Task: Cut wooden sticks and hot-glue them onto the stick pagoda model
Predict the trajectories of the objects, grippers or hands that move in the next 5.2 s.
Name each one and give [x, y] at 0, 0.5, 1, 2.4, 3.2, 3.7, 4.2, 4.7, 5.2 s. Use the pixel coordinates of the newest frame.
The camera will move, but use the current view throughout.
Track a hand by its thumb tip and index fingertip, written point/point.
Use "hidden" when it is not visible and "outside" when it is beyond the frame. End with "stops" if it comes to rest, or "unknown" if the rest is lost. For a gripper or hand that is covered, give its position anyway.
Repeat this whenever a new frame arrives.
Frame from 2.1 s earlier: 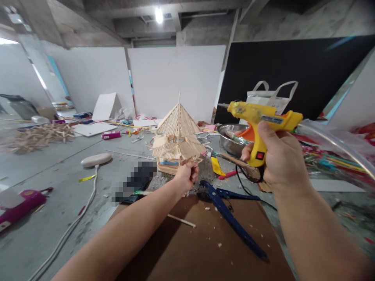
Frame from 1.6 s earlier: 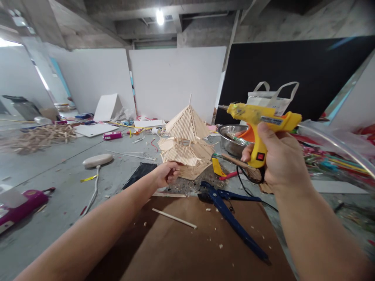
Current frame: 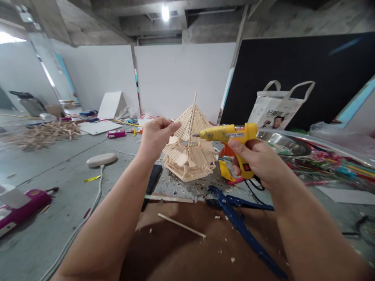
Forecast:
left hand: [180, 123]/[174, 131] [188, 129]/[185, 139] [189, 130]/[187, 138] [190, 132]/[188, 138] stops

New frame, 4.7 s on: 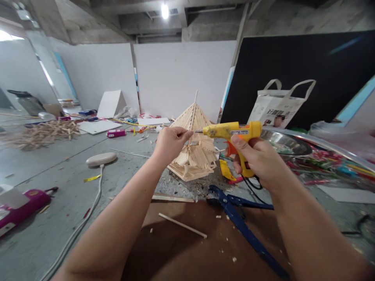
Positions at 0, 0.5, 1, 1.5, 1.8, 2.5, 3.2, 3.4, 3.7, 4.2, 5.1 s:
yellow hot glue gun: [238, 137] [238, 136] [239, 136] [262, 142] [249, 199] [235, 204] [236, 199] [236, 199] [233, 201] [229, 205] [229, 205]
thin wooden stick: [183, 226] [183, 226] [183, 226] [183, 226] [183, 226] hidden hidden hidden hidden hidden [161, 233]
left hand: [192, 133]/[189, 140] [192, 132]/[189, 139] [185, 122]/[184, 131] [234, 163]/[222, 176] [222, 248]/[214, 237] [205, 227]/[199, 226] [204, 220]/[197, 218] [205, 221]/[198, 219] [203, 226]/[199, 226] [202, 230]/[199, 229] [212, 237]/[208, 232]
right hand: [231, 136]/[230, 146] [231, 136]/[231, 146] [233, 135]/[231, 145] [254, 148]/[246, 144] [246, 209]/[243, 223] [231, 204]/[224, 209] [233, 203]/[227, 210] [234, 205]/[232, 222] [231, 210]/[231, 225] [228, 216]/[227, 226] [229, 215]/[226, 205]

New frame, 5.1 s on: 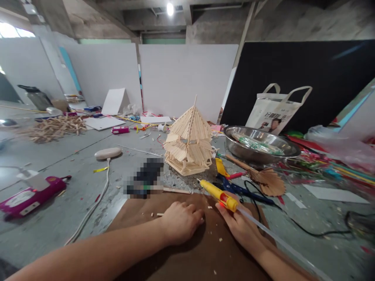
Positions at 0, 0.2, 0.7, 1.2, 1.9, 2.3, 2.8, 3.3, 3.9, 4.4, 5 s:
yellow hot glue gun: [220, 196] [223, 195] [217, 187] [226, 194] stops
thin wooden stick: [162, 215] [161, 217] [160, 205] [183, 186] [186, 190] stops
left hand: [204, 221]/[201, 218] [204, 221]/[200, 217] [200, 201]/[196, 202] [189, 182]/[192, 188] [190, 186]/[194, 189] [189, 185]/[194, 186] [189, 185]/[193, 187] [187, 184]/[192, 187] [188, 185]/[191, 188] [190, 185]/[191, 190] [186, 183]/[191, 186]
right hand: [219, 204]/[218, 196] [221, 204]/[220, 194] [215, 195]/[215, 194] [220, 199]/[215, 202] [221, 198]/[216, 200] [221, 199]/[215, 201] [221, 199]/[216, 203] [219, 201]/[214, 205] [218, 201]/[214, 205] [218, 201]/[216, 208] [219, 200]/[217, 210]

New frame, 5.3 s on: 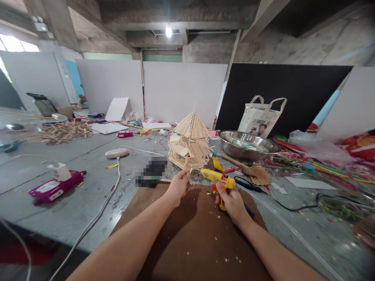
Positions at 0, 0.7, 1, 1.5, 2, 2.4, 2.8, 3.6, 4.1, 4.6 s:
yellow hot glue gun: [220, 180] [220, 180] [220, 180] [220, 180] [220, 181] [219, 181] [219, 181] [219, 181] [220, 181] [257, 167]
right hand: [217, 183]/[213, 190] [217, 183]/[215, 191] [217, 183]/[215, 191] [217, 184]/[214, 191] [217, 184]/[213, 190] [216, 185]/[213, 191] [216, 185]/[212, 189] [216, 185]/[213, 191] [218, 183]/[214, 189] [254, 166]/[251, 171]

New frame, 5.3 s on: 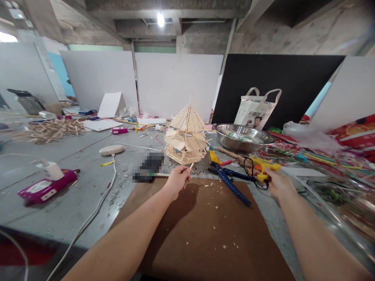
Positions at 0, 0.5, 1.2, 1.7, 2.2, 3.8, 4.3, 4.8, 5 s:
blue cutting pliers: [227, 179] [227, 179] [225, 176] [237, 154] [213, 169] [199, 176] [199, 177] [196, 181] [193, 178]
thin wooden stick: [190, 167] [191, 168] [192, 168] [196, 176] [205, 194] hidden [201, 192] hidden hidden
left hand: [191, 169]/[192, 172] [192, 169]/[193, 173] [193, 169]/[194, 172] [198, 172]/[200, 175] [213, 187]/[206, 177] unknown
right hand: [263, 167]/[264, 169] [255, 173]/[260, 175] [226, 182]/[233, 183] [235, 164]/[238, 167] [218, 178]/[218, 181] [208, 191]/[206, 191] [211, 194]/[209, 195] [213, 183]/[203, 189] [207, 193]/[199, 191]

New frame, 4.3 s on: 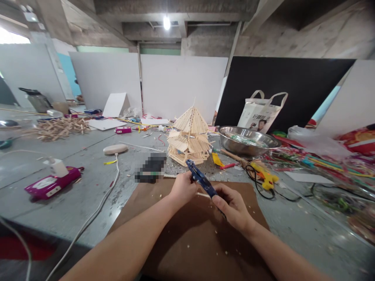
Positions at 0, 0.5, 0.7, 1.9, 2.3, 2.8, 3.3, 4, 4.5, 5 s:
blue cutting pliers: [202, 180] [199, 183] [196, 181] [204, 187] [186, 158] [188, 153] [207, 167] [204, 167] [197, 161] [198, 165]
thin wooden stick: [203, 195] hidden hidden hidden [200, 194] [234, 185] [227, 179] [223, 182] [227, 171] [225, 180]
left hand: [200, 181]/[201, 180] [201, 176]/[200, 179] [202, 172]/[199, 177] [205, 176]/[204, 180] [188, 164]/[189, 176] [188, 163]/[188, 166] [203, 178]/[201, 176] [215, 190]/[219, 177] [197, 179]/[198, 165] [203, 183]/[206, 175]
right hand: [214, 197]/[211, 198] [216, 186]/[206, 192] [210, 196]/[201, 194] [204, 197]/[203, 196] [201, 197]/[199, 204] [220, 186]/[221, 177] [217, 181]/[217, 175] [212, 184]/[211, 187] [227, 173]/[222, 177] [223, 174]/[220, 175]

